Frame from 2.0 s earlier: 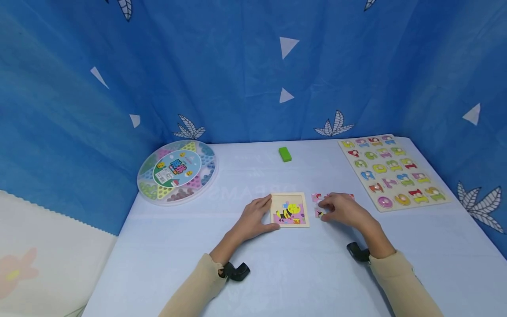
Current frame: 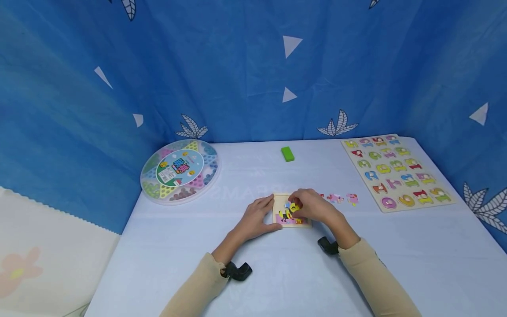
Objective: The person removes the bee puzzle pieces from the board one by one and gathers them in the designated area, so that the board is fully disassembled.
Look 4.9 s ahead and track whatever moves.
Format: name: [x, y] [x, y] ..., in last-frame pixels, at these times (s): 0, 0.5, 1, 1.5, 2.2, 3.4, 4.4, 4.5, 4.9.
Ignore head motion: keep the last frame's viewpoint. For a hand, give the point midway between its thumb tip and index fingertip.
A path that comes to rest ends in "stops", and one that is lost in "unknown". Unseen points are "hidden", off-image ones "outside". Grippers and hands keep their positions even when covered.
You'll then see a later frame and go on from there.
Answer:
striped bee body puzzle piece: [291, 210] [291, 209] [291, 209] [295, 207] [310, 209] [339, 213] stops
right hand: [291, 211] [291, 211] [291, 211] [295, 209] [312, 210] [340, 215] [341, 215] [341, 216] [336, 212]

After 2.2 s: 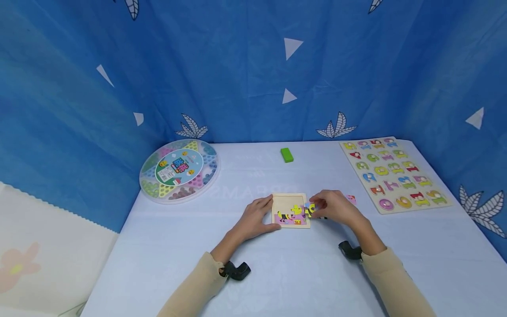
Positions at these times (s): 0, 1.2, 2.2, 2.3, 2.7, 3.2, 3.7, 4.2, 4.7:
striped bee body puzzle piece: [309, 210] [337, 214] stops
right hand: [311, 210] [338, 216] [339, 216] [339, 216] [334, 213] [309, 212] [296, 214] stops

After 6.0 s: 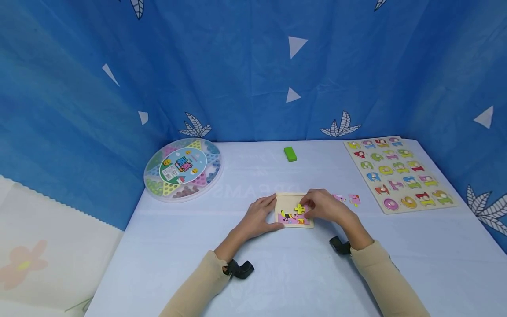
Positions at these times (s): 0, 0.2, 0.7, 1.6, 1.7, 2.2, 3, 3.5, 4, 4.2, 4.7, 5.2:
yellow bee face puzzle piece: [301, 209] [304, 208] [316, 211] [337, 212] [341, 213] [352, 214] stops
right hand: [301, 213] [304, 213] [316, 214] [338, 217] [341, 217] [353, 218] [356, 217] [353, 214] [326, 210] [311, 211] [286, 219] [284, 220]

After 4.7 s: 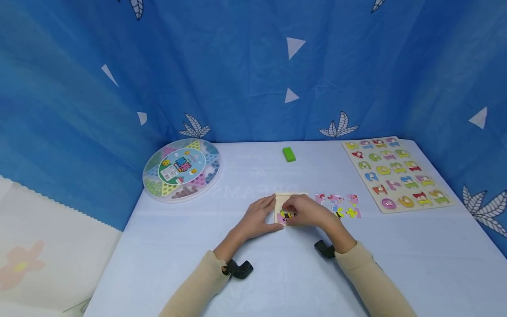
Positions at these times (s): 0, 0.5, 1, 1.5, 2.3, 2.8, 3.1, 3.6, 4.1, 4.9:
pink corner puzzle piece with bee tail: [283, 218] [282, 217] [283, 217] [282, 217] [282, 216] [284, 216] [290, 216] [303, 217] [317, 222] [326, 228]
right hand: [285, 219] [283, 220] [283, 220] [283, 220] [283, 220] [285, 220] [292, 219] [304, 222] [318, 227] [327, 234]

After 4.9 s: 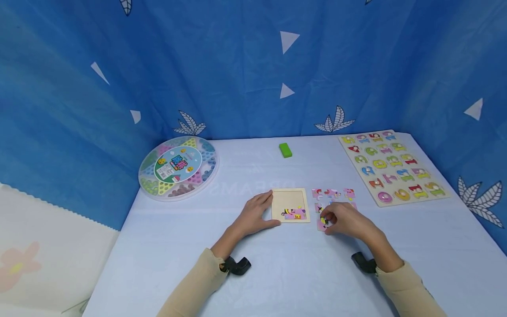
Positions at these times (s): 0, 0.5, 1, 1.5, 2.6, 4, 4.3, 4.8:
right hand: [324, 229] [325, 229] [325, 229] [321, 225] [288, 218] stops

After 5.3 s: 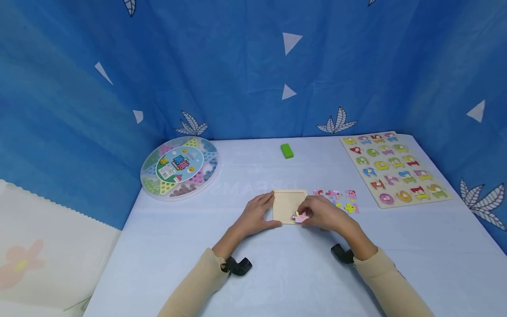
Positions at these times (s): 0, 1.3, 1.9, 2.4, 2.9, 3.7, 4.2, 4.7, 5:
pink edge puzzle piece with bee legs: [300, 217] [329, 223] [338, 224] [342, 226] [341, 226] hidden hidden hidden hidden
right hand: [300, 222] [329, 228] [338, 229] [343, 231] [342, 233] [322, 223] [303, 215] [299, 219] [299, 220]

